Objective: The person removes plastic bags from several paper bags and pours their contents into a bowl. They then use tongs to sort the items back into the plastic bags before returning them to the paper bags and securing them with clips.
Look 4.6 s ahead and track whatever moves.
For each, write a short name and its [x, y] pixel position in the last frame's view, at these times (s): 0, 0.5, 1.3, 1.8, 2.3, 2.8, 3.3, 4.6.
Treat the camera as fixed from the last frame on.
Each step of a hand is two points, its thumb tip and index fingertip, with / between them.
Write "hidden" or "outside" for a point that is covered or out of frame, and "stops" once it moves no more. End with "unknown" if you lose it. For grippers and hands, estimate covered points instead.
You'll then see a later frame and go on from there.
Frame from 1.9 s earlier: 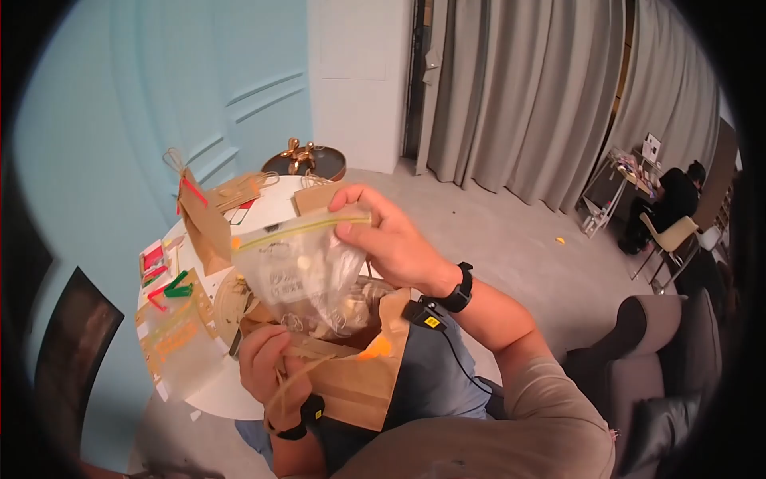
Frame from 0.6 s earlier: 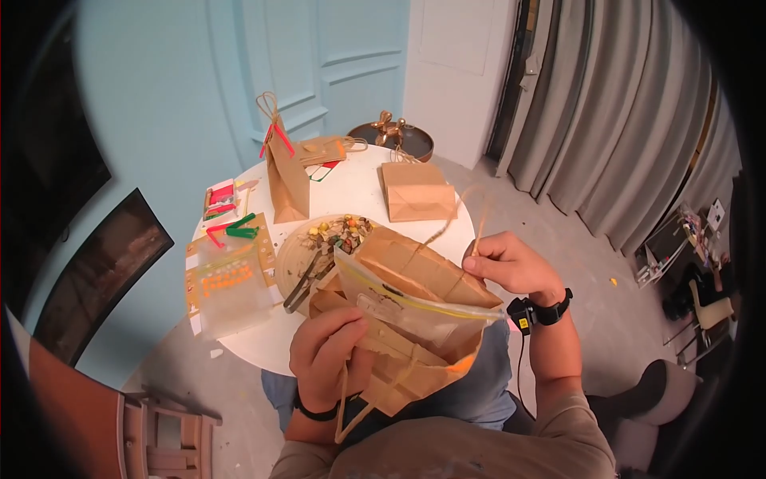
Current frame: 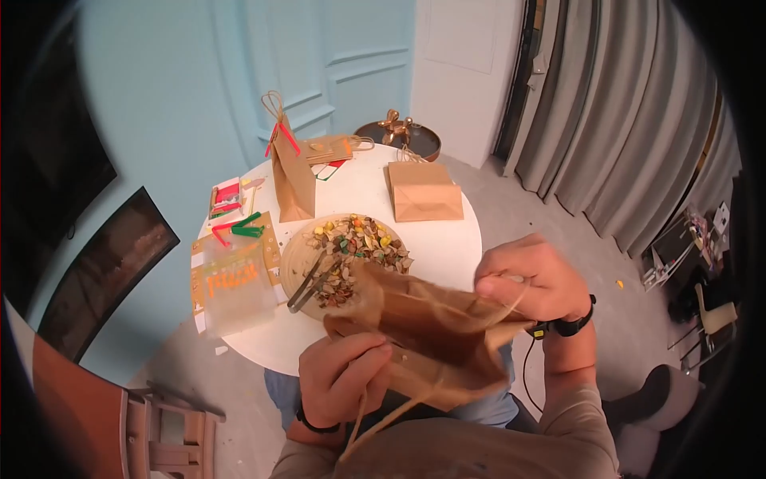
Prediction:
brown paper bag with handles: [429, 338] [420, 342] [450, 244] [340, 123] [324, 166] stops
green sealing clip: [247, 229] [247, 229] [247, 229] [247, 229] [247, 229] [243, 227] [236, 215] [318, 125]
left hand: [384, 354]/[390, 348] [392, 344]/[395, 329] [285, 326]/[251, 305] [230, 314]/[210, 298] [218, 316]/[200, 299] [213, 318]/[195, 303] [201, 325]/[186, 310] [212, 315]/[196, 299]
right hand: [477, 284]/[480, 290] [504, 386]/[477, 308] [484, 181]/[481, 198] [342, 112]/[357, 124] [311, 160]/[331, 162] [255, 235]/[259, 227] [250, 214]/[256, 208] [355, 136]/[359, 127]

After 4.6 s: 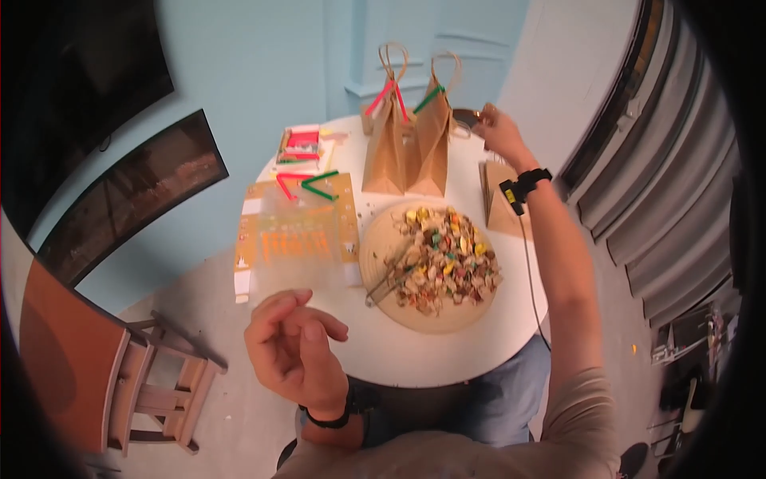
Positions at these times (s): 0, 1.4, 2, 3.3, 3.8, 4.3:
clear zip bag with orange print: [293, 255] [293, 255] [293, 257] [479, 322] [480, 330] [513, 350]
left hand: [303, 323]/[281, 295] [336, 370]/[302, 334] [328, 292]/[318, 287] [448, 307]/[440, 300] [482, 329]/[465, 331] [463, 325]/[459, 335]
right hand: [478, 125]/[481, 116] [470, 360]/[470, 338] [517, 289]/[512, 275] [514, 293]/[506, 286] [501, 326]/[501, 311] [532, 342]/[539, 335]

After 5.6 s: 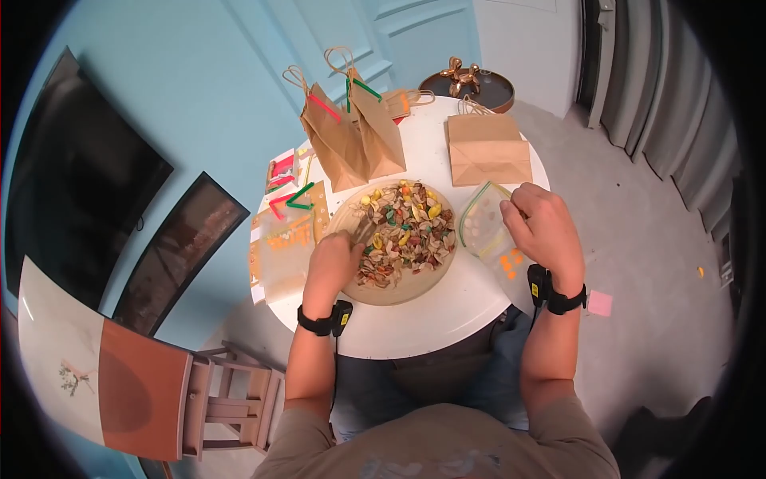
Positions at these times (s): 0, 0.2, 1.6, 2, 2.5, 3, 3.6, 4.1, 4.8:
clear zip bag with orange print: [497, 237] [497, 239] [480, 241] [475, 242] [486, 235] [493, 231] [501, 227] [512, 211] [518, 211]
metal tongs: [361, 232] [349, 220] [354, 232] [421, 231] [400, 188] [383, 213] [392, 222] [404, 225] [477, 243]
left hand: [361, 248]/[346, 243] [348, 229]/[335, 221] [349, 236]/[339, 238] [410, 244]/[399, 239] [396, 201]/[385, 198] [386, 219]/[367, 219] [399, 234]/[384, 226] [415, 240]/[401, 226] [471, 259]/[455, 257]
right hand: [506, 205]/[519, 216] [507, 207]/[520, 217] [486, 212]/[497, 221] [472, 215]/[483, 223] [490, 206]/[495, 215] [498, 203]/[505, 213] [510, 195]/[520, 207] [527, 183]/[538, 198] [535, 182]/[544, 199]

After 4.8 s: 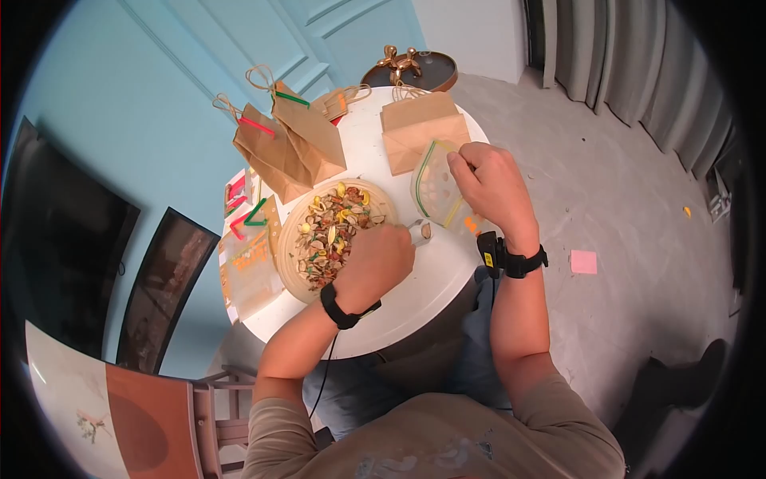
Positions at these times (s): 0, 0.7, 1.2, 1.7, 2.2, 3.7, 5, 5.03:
clear zip bag with orange print: [442, 192] [441, 191] [405, 219] [404, 218] [396, 224] [390, 233] stops
metal tongs: [415, 230] [396, 231] [345, 215] [311, 257] [320, 260] [300, 248] [306, 214] [301, 218]
pale nut shell: [426, 230] [405, 227] hidden hidden hidden hidden hidden hidden
left hand: [411, 247]/[395, 247] [387, 245]/[370, 249] [339, 237]/[319, 230] [329, 275]/[312, 267] [328, 270]/[315, 272] [306, 262]/[295, 259] [303, 230]/[292, 227] [298, 229]/[288, 228]
right hand: [453, 157]/[470, 172] [451, 159]/[465, 174] [405, 183]/[420, 195] [404, 181]/[421, 193] [391, 192]/[407, 202] [386, 200]/[401, 208] stops

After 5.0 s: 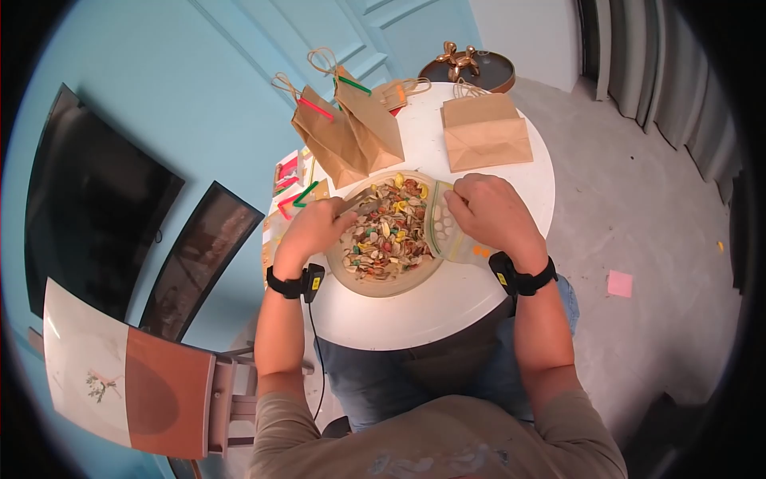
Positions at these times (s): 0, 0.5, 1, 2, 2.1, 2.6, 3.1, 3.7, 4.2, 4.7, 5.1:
metal tongs: [358, 205] [356, 231] [357, 238] [372, 216] [389, 212] [378, 224] [374, 228] [376, 220] [386, 217] [382, 223] [377, 224]
left hand: [354, 215]/[342, 213] [349, 237]/[343, 238] [356, 242]/[343, 243] [364, 226]/[352, 226] [381, 223]/[370, 221] [382, 235]/[367, 231] [376, 237]/[362, 238] [367, 233]/[355, 235] [386, 228]/[375, 217] [379, 230]/[367, 232] [371, 231]/[361, 232]

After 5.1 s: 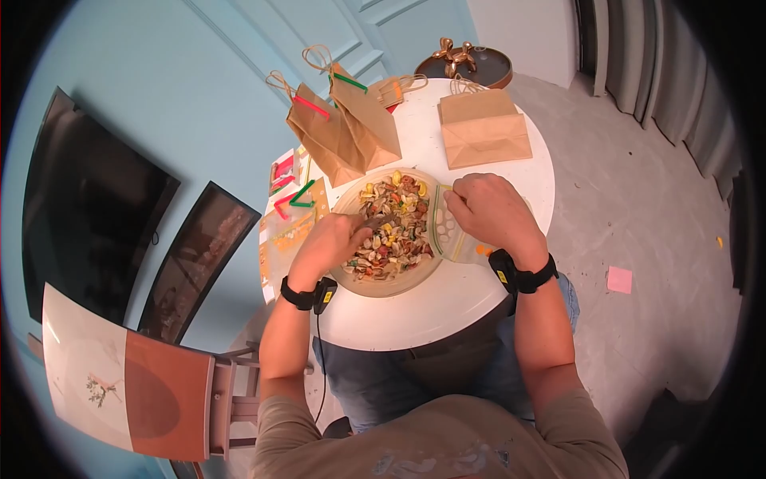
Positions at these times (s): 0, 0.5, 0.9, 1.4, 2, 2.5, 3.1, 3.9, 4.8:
metal tongs: [375, 223] [410, 212] [407, 206] [391, 219] [387, 216] [404, 216] [382, 217] [376, 214] [375, 236]
left hand: [369, 230]/[359, 232] [399, 225]/[384, 221] [395, 218]/[381, 212] [391, 230]/[373, 225] [382, 227]/[367, 230] [395, 232]/[379, 227] [387, 225]/[368, 229] [371, 223]/[357, 227] [385, 242]/[370, 238]
right hand: [454, 193]/[465, 206] [453, 195]/[464, 206] [468, 186]/[477, 199] [467, 189]/[476, 202] stops

